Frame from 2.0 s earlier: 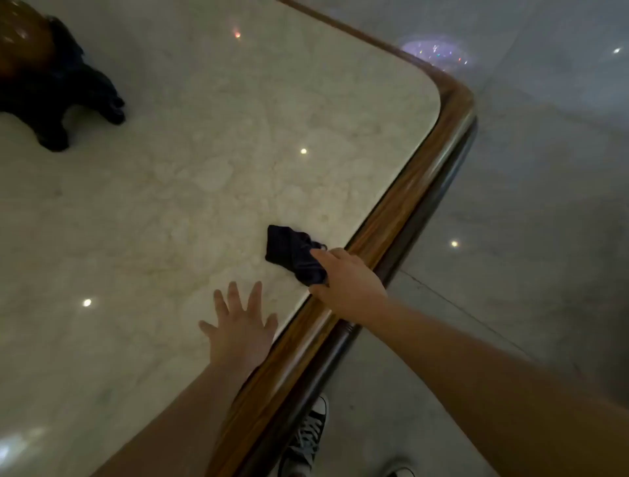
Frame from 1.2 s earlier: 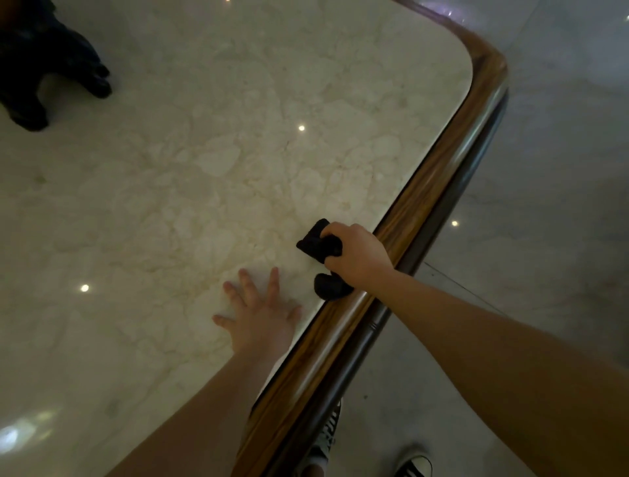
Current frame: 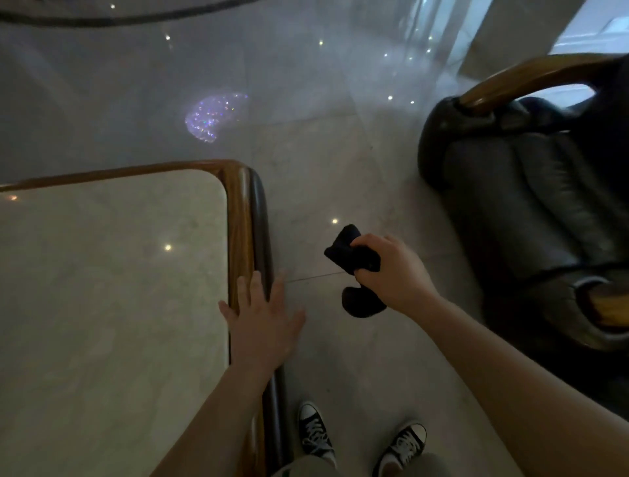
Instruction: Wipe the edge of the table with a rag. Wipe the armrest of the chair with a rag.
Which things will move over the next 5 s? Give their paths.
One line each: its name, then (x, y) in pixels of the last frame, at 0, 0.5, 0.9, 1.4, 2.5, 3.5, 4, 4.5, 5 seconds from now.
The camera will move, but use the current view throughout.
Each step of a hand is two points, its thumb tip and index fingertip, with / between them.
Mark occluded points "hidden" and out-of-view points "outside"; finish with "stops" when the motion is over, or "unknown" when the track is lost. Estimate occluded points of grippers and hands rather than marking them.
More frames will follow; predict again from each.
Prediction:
dark cloth rag: (357, 268) (553, 306) outside outside outside outside outside outside outside
left hand: (301, 306)/(278, 268) (476, 299)/(450, 253) outside/(624, 264) outside outside outside outside outside outside
right hand: (358, 270)/(351, 243) (545, 307)/(547, 276) outside outside outside outside outside outside outside

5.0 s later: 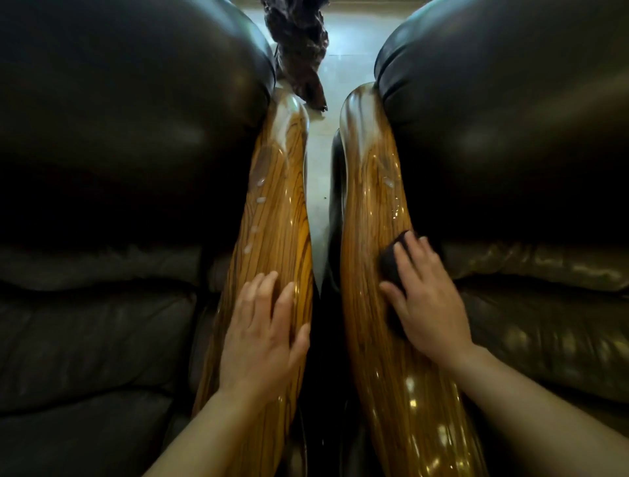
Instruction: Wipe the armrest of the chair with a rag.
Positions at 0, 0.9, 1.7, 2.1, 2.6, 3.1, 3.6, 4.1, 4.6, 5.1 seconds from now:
dark cloth rag: (396, 273) (377, 279) (365, 223) (389, 198) (382, 198) (377, 161) (344, 216) (357, 143) (369, 179) (358, 140)
left hand: (303, 325)/(286, 285) (302, 305)/(296, 262) (299, 305)/(295, 262) stops
right hand: (385, 279)/(399, 244) (366, 298)/(369, 257) (356, 234)/(358, 204) (382, 192)/(396, 172) (375, 195)/(386, 171) (368, 150)/(386, 134) (336, 239)/(331, 227) (343, 140)/(348, 128) (362, 140)/(361, 153) (354, 143)/(357, 125)

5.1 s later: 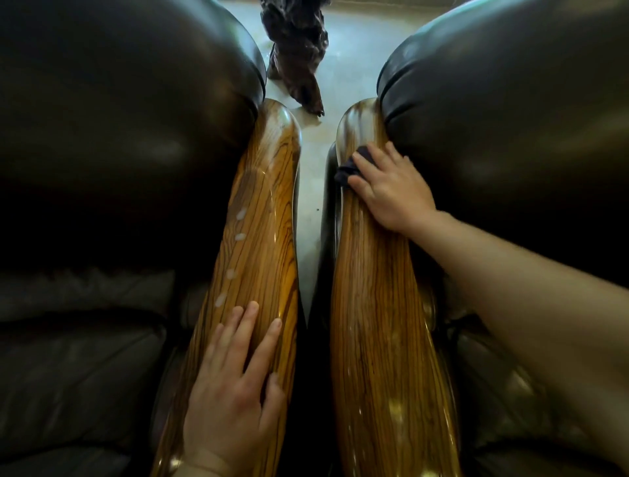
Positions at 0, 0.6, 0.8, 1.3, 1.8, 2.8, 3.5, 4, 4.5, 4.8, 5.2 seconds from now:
dark cloth rag: (356, 169) (341, 291) (351, 208) (361, 425) (231, 275) (248, 261) (254, 247) (239, 266) (257, 191) (235, 203) (221, 267)
left hand: (275, 375)/(277, 318) (273, 374)/(275, 320) (273, 373)/(275, 320) (273, 373)/(271, 316) (233, 393)/(217, 342) (245, 336)/(234, 307) (236, 337)/(234, 310) stops
right hand: (351, 174)/(355, 150) (350, 299)/(334, 269) (348, 222)/(349, 193) (367, 464)/(340, 429) (245, 274)/(238, 251) (254, 276)/(257, 252) (264, 252)/(258, 233) (233, 281)/(229, 256) (240, 138)/(241, 141) (229, 198)/(227, 165) (222, 281)/(203, 263)

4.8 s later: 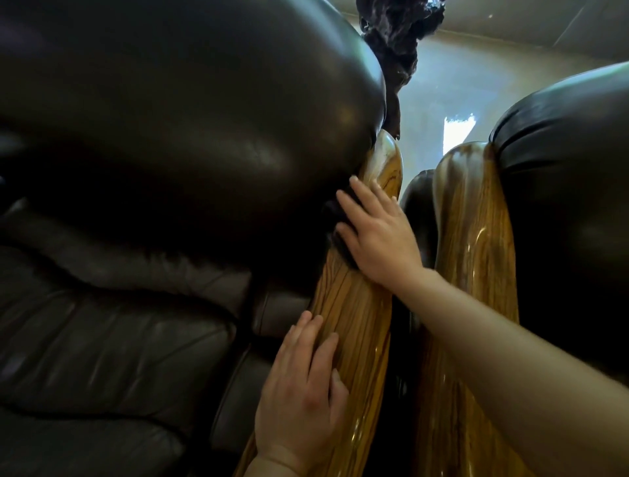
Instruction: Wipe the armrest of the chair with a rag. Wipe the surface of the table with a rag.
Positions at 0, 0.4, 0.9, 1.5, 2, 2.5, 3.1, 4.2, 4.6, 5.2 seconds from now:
dark cloth rag: (342, 228) (325, 292) (347, 304) (300, 359) (306, 397) (279, 434) outside hidden hidden hidden
left hand: (333, 369)/(334, 335) (333, 370)/(332, 336) (335, 370)/(333, 336) outside/(284, 430) outside outside outside unknown
right hand: (339, 223)/(341, 190) (325, 306)/(308, 284) (342, 321)/(341, 282) (299, 386)/(289, 332) (305, 444)/(300, 375) outside/(273, 415) outside/(239, 466) unknown

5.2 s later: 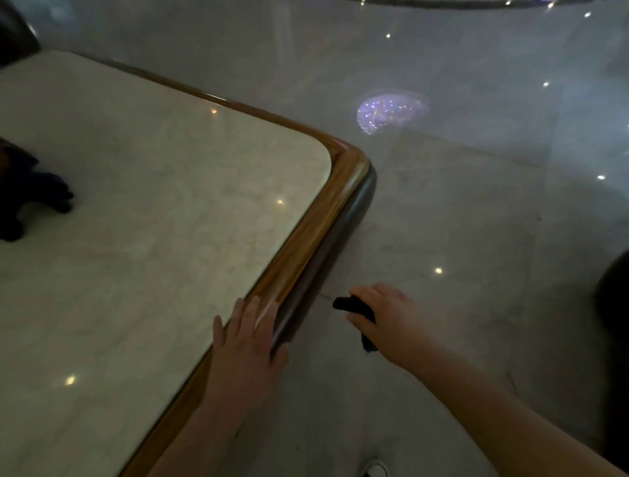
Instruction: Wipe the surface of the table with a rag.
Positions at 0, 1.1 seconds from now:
dark cloth rag: (359, 315) (220, 255)
left hand: (286, 340)/(273, 304) (214, 288)/(199, 268)
right hand: (349, 310)/(349, 290) (219, 254)/(224, 244)

